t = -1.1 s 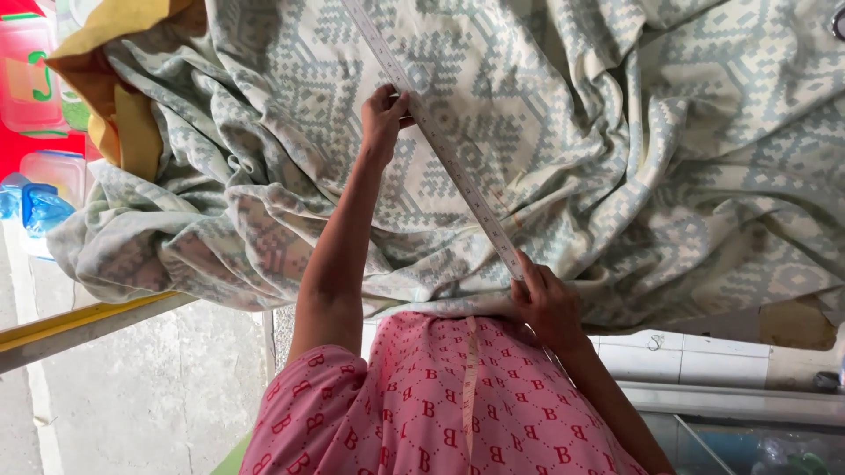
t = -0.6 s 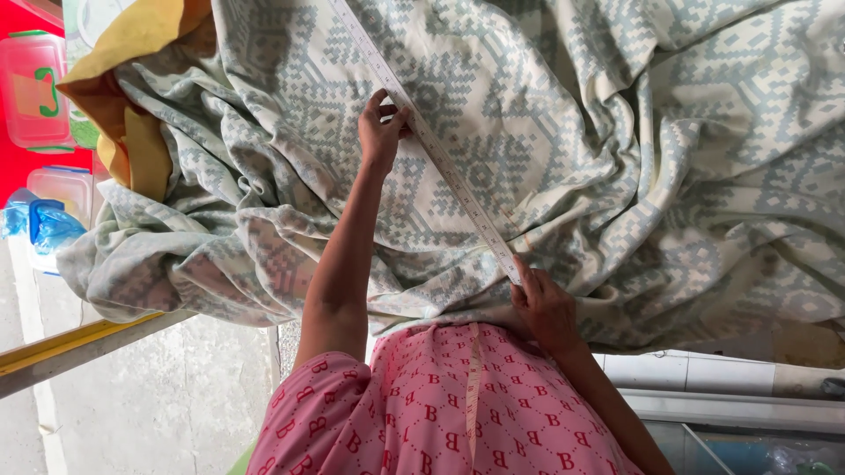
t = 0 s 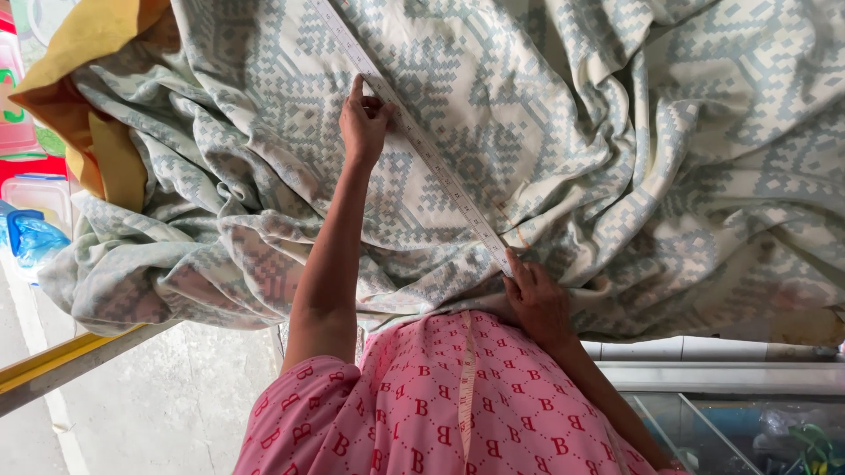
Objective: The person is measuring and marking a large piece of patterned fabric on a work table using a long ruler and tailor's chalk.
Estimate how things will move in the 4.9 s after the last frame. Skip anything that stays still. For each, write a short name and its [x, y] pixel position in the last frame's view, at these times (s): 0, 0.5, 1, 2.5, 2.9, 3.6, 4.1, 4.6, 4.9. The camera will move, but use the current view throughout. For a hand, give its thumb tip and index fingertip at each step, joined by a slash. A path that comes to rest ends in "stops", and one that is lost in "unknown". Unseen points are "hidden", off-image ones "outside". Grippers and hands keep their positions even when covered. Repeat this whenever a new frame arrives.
long metal ruler: [422, 145] [424, 145] [432, 136] [502, 120] [512, 125] stops
grey-green patterned curtain fabric: [475, 148] [475, 148] [475, 148] [421, 139] [418, 141] [392, 167] stops
left hand: [392, 105]/[356, 74] [392, 106]/[356, 74] [401, 103]/[358, 65] [348, 147]/[302, 114] [353, 157]/[304, 119] [144, 247]/[134, 200] [192, 223]/[180, 196] [184, 221]/[151, 188] [242, 208]/[212, 179]
right hand: [506, 278]/[510, 250] [508, 274]/[513, 248] [522, 265]/[526, 240] [564, 256]/[571, 234] [568, 255]/[578, 228] [568, 255]/[582, 226] [559, 251]/[577, 221] [563, 253]/[578, 225] [559, 245]/[576, 221]

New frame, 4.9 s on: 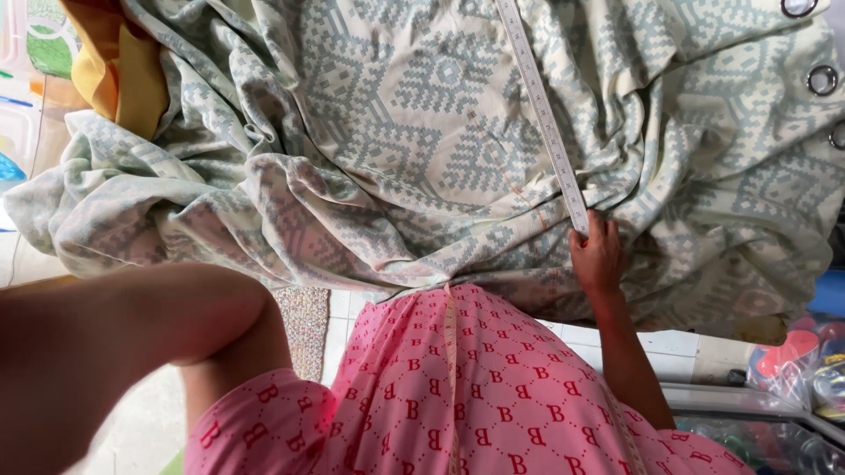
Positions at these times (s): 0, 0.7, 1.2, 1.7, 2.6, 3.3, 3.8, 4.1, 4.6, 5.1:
long metal ruler: [544, 116] [651, 120] [722, 112] [744, 112] outside stops
grey-green patterned curtain fabric: [456, 121] [464, 128] [449, 151] [465, 145] [458, 145] [474, 159] [470, 145] [468, 136] [467, 130] [475, 160]
red-orange tailor's chalk: hidden [686, 252] [735, 241] [750, 249] hidden hidden hidden hidden hidden hidden
left hand: [366, 104]/[361, 61] [512, 229]/[539, 207] [480, 271]/[501, 260] [479, 275]/[488, 273] [394, 134]/[368, 78] [384, 139]/[345, 108] [371, 50]/[334, 16] [367, 8]/outside outside unknown
right hand: [571, 232]/[590, 211] [662, 234]/[678, 220] [724, 224]/[744, 209] [737, 230]/[761, 218] [612, 48]/[609, 22] [704, 18]/[693, 16] outside outside outside outside

